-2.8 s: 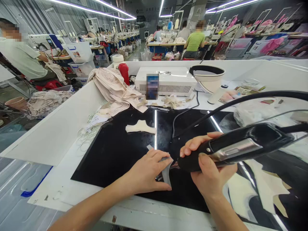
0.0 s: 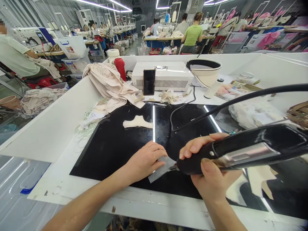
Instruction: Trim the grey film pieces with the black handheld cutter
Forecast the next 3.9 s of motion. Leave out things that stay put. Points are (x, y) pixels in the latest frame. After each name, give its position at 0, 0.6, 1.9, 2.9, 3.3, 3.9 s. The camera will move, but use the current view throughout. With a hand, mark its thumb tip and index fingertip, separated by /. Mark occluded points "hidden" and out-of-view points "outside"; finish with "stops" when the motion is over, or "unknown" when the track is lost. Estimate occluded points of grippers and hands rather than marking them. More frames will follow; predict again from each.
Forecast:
black handheld cutter: (243, 150) (238, 155) (245, 154) (271, 147) (262, 148) (268, 146)
grey film piece: (163, 167) (164, 168) (170, 161) (173, 166) stops
left hand: (166, 163)/(169, 159) (165, 175)/(170, 165) (166, 184)/(175, 171) (173, 188)/(176, 168) (170, 184)/(176, 164) (169, 184)/(176, 165)
right hand: (200, 156)/(212, 139) (200, 160)/(210, 142) (200, 156)/(213, 141) (224, 147)/(241, 134) (213, 147)/(229, 137) (223, 144)/(238, 134)

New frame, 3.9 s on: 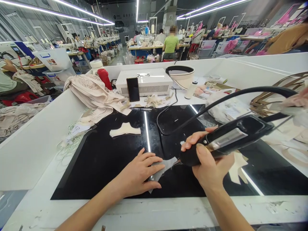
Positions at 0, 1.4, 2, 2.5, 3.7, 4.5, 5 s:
black handheld cutter: (226, 139) (220, 128) stops
grey film piece: (163, 168) (149, 162) (127, 127) (125, 128) hidden hidden hidden
grey film piece: hidden hidden hidden hidden (200, 177) (195, 181) (195, 187)
left hand: (161, 189)/(166, 168) (147, 156)/(146, 157) (123, 125)/(124, 122) (121, 127)/(123, 129) (190, 187)/(195, 176) (192, 187)/(196, 177) (187, 169)/(192, 180)
right hand: (195, 142)/(206, 131) (154, 152)/(151, 151) (130, 127)/(131, 127) (126, 131)/(127, 127) (201, 179)/(195, 176) (236, 123)/(224, 125) (221, 202)/(219, 208)

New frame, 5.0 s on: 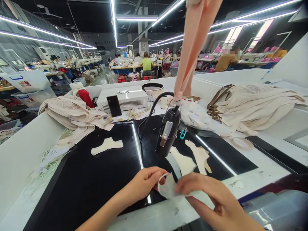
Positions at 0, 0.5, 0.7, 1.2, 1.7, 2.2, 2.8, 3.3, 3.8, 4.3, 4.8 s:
grey film piece: (168, 187) (150, 195) (143, 197) (135, 198) (128, 190) (127, 179) stops
narrow translucent film strip: hidden hidden hidden hidden hidden hidden hidden hidden hidden (203, 154) (230, 138)
left hand: (165, 172)/(171, 182) (151, 185)/(150, 181) (143, 184)/(144, 179) (135, 183)/(132, 187) (127, 176)/(125, 180) (122, 167)/(124, 165) (119, 167)/(121, 164) (119, 167)/(121, 163) unknown
right hand: (187, 194)/(183, 198) (167, 187)/(160, 185) (162, 179)/(154, 182) (149, 198)/(151, 200) (147, 193)/(147, 199) (176, 170)/(173, 172) (201, 161)/(197, 165) (207, 154)/(204, 161) (204, 156)/(204, 164) (205, 156)/(205, 164) (249, 138)/(236, 143)

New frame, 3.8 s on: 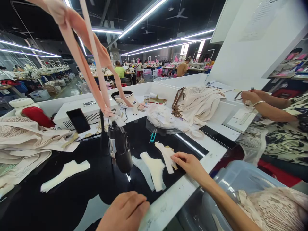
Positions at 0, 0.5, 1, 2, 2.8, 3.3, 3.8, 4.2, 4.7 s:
narrow translucent film strip: hidden (170, 154) (184, 135) (161, 178) (155, 211) (133, 216) (125, 214) (119, 213) (120, 209)
right hand: (171, 156)/(173, 163) (171, 156)/(173, 163) (195, 133)/(190, 138) (181, 168)/(165, 174) unknown

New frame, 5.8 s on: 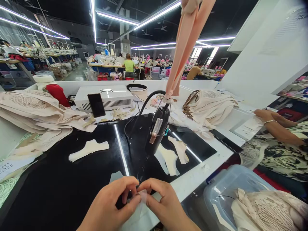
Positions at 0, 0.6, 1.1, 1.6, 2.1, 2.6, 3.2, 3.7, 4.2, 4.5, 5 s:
black handheld cutter: (158, 130) (158, 130) (158, 130) (158, 130) (158, 130) (158, 130) (158, 130) (158, 130) (158, 130) (158, 128) (128, 140)
grey film piece: (116, 177) (116, 177) (116, 177) (119, 186) (120, 186) (119, 187) (119, 177) (119, 177) (125, 185) (127, 186) (127, 187)
narrow translucent film strip: (142, 196) (132, 193) (127, 185) (120, 178) (121, 179) (120, 179) (124, 182) (127, 184) (131, 187) (132, 189) (133, 189)
left hand: (137, 196)/(138, 191) (137, 187)/(131, 192) (126, 184)/(124, 189) (113, 183)/(112, 187) (115, 185)/(114, 190) (115, 184)/(113, 190) (122, 188)/(124, 185) (120, 188)/(122, 186) (127, 191)/(123, 188) stops
right hand: (136, 193)/(135, 195) (157, 176)/(156, 170) (132, 184)/(134, 190) (127, 179)/(122, 179) stops

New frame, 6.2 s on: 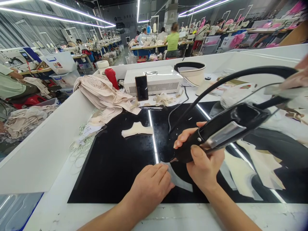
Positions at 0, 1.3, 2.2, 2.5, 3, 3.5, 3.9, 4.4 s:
black handheld cutter: (221, 133) (212, 132) (206, 129) (243, 129) (296, 171) (278, 172) (287, 170) (284, 176)
grey film piece: (173, 176) (174, 176) (174, 177) (173, 176) (172, 175) (174, 174) (166, 171) (167, 172)
narrow translucent film strip: (180, 182) (180, 182) (180, 182) (179, 181) (179, 181) (182, 183) (184, 185) (184, 186)
left hand: (174, 182)/(169, 177) (176, 183)/(170, 176) (177, 185)/(171, 176) (178, 190)/(174, 176) (175, 187)/(172, 176) (180, 192)/(180, 181) (187, 199)/(187, 188) (186, 201)/(189, 192)
right hand: (190, 143)/(197, 127) (183, 142)/(191, 127) (178, 142)/(189, 129) (195, 144)/(218, 123) (237, 173)/(255, 151) (230, 173)/(251, 155) (242, 175)/(259, 153) (234, 175)/(254, 158)

